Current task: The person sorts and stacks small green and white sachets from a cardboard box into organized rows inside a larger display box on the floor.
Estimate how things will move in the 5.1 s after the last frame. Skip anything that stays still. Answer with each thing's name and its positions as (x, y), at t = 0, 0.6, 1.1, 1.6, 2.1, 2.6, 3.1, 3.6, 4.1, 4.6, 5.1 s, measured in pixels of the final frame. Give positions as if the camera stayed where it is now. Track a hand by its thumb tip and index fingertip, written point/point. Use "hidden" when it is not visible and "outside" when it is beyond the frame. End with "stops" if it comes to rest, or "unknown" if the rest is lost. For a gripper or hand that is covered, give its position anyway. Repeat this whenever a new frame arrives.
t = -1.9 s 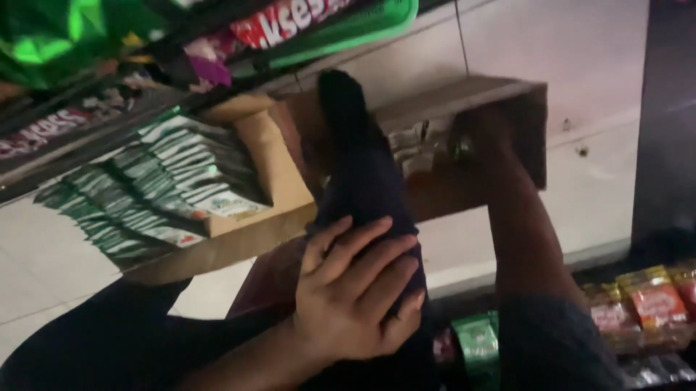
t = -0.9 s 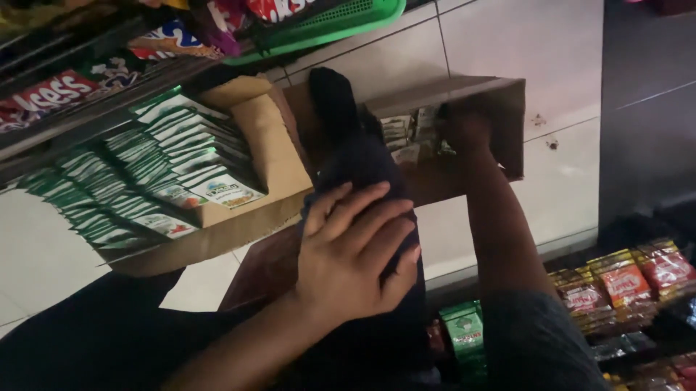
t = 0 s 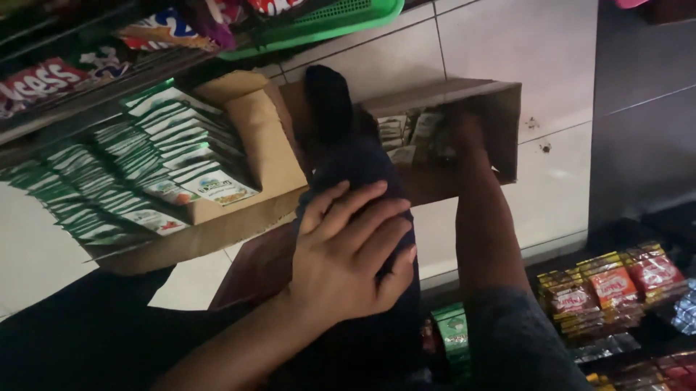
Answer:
bunch of green and white sachets: (446, 141) hidden (518, 271) outside outside outside outside outside outside outside outside
green and white sachet: hidden hidden hidden (110, 332) (176, 211) (221, 214) (232, 203) (224, 203) (203, 220) (228, 183) hidden
left hand: (410, 248)/(401, 225) (425, 248)/(416, 224) (449, 387)/(356, 276) (83, 365)/(90, 272) (46, 290)/(61, 253) (28, 278)/(27, 250) (23, 277)/(19, 251) (40, 264)/(39, 237) (44, 263)/(48, 233) (41, 265)/(46, 237) (48, 261)/(52, 234)
right hand: (499, 150)/(500, 140) (474, 123)/(480, 102) (536, 206)/(591, 129) (61, 361)/(2, 271) (179, 218)/(168, 188) (220, 221)/(218, 201) (230, 199)/(204, 181) (213, 195)/(209, 183) (192, 207)/(189, 198) (240, 206)/(239, 197) (216, 220)/(210, 214)

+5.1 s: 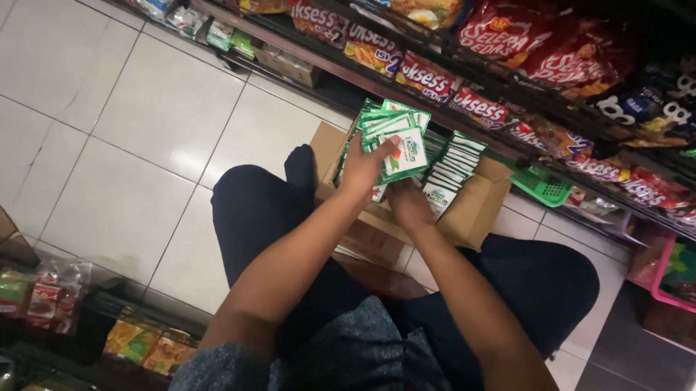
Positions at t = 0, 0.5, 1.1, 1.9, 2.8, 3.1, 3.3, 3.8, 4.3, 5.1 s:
bunch of green and white sachets: (395, 138) (395, 139) (396, 140) (375, 123) (383, 128) stops
green and white sachet: hidden hidden (406, 156) (433, 176) (402, 181) (403, 176) (404, 176) (406, 172) stops
left hand: (395, 141)/(385, 128) (395, 141)/(387, 128) (398, 143)/(388, 130) (385, 139)/(368, 117) (389, 141)/(373, 113) stops
right hand: (393, 199)/(389, 192) (396, 196)/(393, 188) (401, 185)/(402, 173) (446, 175)/(452, 164) (421, 180)/(413, 175) (401, 186)/(400, 180) (393, 199)/(391, 189) (388, 196)/(384, 187) (388, 195)/(387, 181) (385, 198)/(390, 178)

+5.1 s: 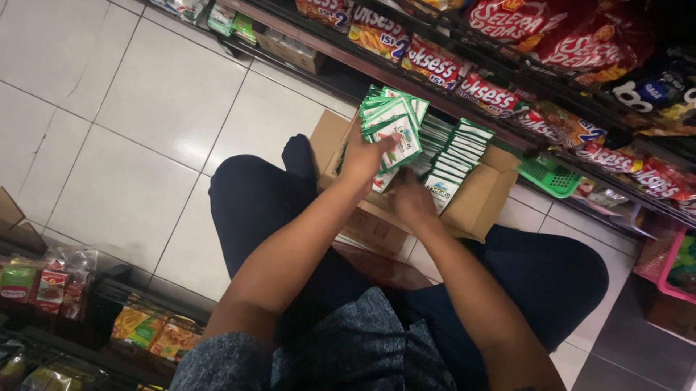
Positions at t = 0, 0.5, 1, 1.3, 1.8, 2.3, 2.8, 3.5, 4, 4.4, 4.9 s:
green and white sachet: hidden hidden hidden (405, 149) (446, 158) (416, 173) (414, 172) (414, 171) (415, 172) (411, 178) (411, 178)
green and white sachet: hidden hidden hidden hidden hidden hidden hidden hidden hidden (406, 149) (442, 162)
left hand: (398, 137)/(378, 108) (398, 138)/(381, 110) (399, 141)/(384, 112) (408, 147)/(391, 117) (395, 144)/(380, 115) (391, 138)/(378, 117) (394, 140)/(379, 116) (395, 143)/(379, 115) (395, 144)/(381, 116) (406, 147)/(390, 116) (390, 132)/(377, 113)
right hand: (391, 197)/(396, 176) (390, 193)/(393, 177) (402, 190)/(398, 182) (435, 146)/(433, 146) (455, 162)/(464, 160) (425, 183)/(427, 175) (424, 178)/(427, 170) (399, 197)/(396, 188) (396, 197)/(400, 188) (433, 146)/(428, 149) (453, 165)/(460, 156)

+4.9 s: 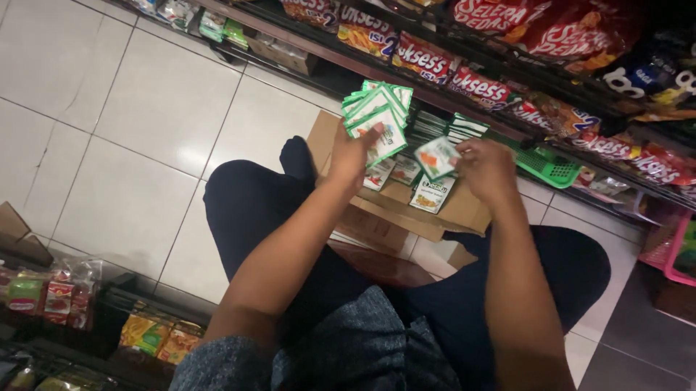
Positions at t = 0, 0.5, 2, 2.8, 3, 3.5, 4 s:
bunch of green and white sachets: (376, 118) (385, 123) (387, 127) (386, 126) (384, 123) (382, 123) (378, 131)
green and white sachet: (437, 157) (414, 171) (410, 169) (412, 167) (414, 164) (414, 162) hidden
right hand: (448, 160)/(455, 150) (423, 176)/(422, 168) (392, 195)/(397, 192) (392, 182)/(392, 176) (395, 176)/(398, 172) (395, 176)/(397, 162) (401, 184)/(402, 175)

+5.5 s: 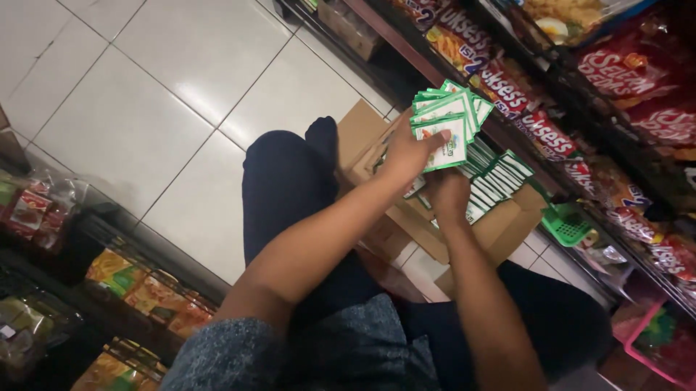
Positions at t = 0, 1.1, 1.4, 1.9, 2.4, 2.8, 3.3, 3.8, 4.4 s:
bunch of green and white sachets: (446, 122) (449, 125) (453, 128) (440, 108) (442, 117) (443, 119) (446, 120) stops
green and white sachet: hidden hidden (450, 158) (484, 187) (449, 183) stops
left hand: (449, 135)/(439, 108) (451, 137)/(440, 113) (457, 150)/(447, 115) (438, 122)/(431, 102) (438, 124)/(430, 105) (441, 126)/(434, 108) (443, 127)/(437, 110) stops
right hand: (428, 170)/(432, 155) (423, 187)/(426, 187) (483, 156)/(472, 161) (492, 190)/(500, 184) (455, 188)/(451, 186) (454, 186)/(455, 183) (436, 198)/(429, 193) (434, 198)/(434, 197) (428, 199)/(427, 197)

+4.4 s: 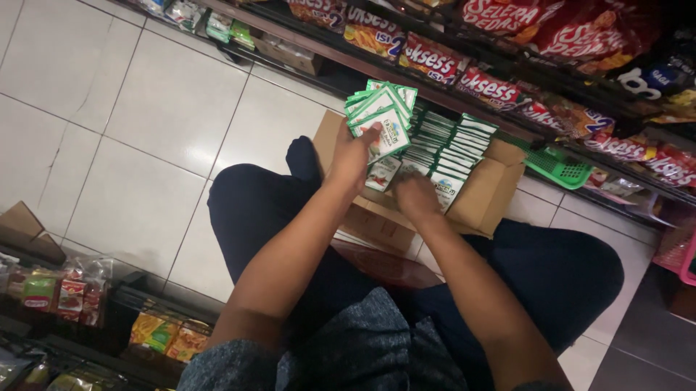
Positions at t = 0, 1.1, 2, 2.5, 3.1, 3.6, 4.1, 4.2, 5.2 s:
green and white sachet: (382, 134) (413, 144) (410, 157) (410, 167) (414, 165) (415, 164) (405, 175) stops
green and white sachet: hidden hidden hidden hidden hidden hidden hidden (381, 129) (411, 167)
right hand: (400, 189)/(400, 187) (431, 150)/(435, 143) (416, 167)/(417, 161) (393, 191)/(392, 189) (389, 190)/(391, 189) (387, 189)/(394, 186) (395, 185)/(395, 181) (404, 167)/(401, 168) (418, 180)/(410, 176)

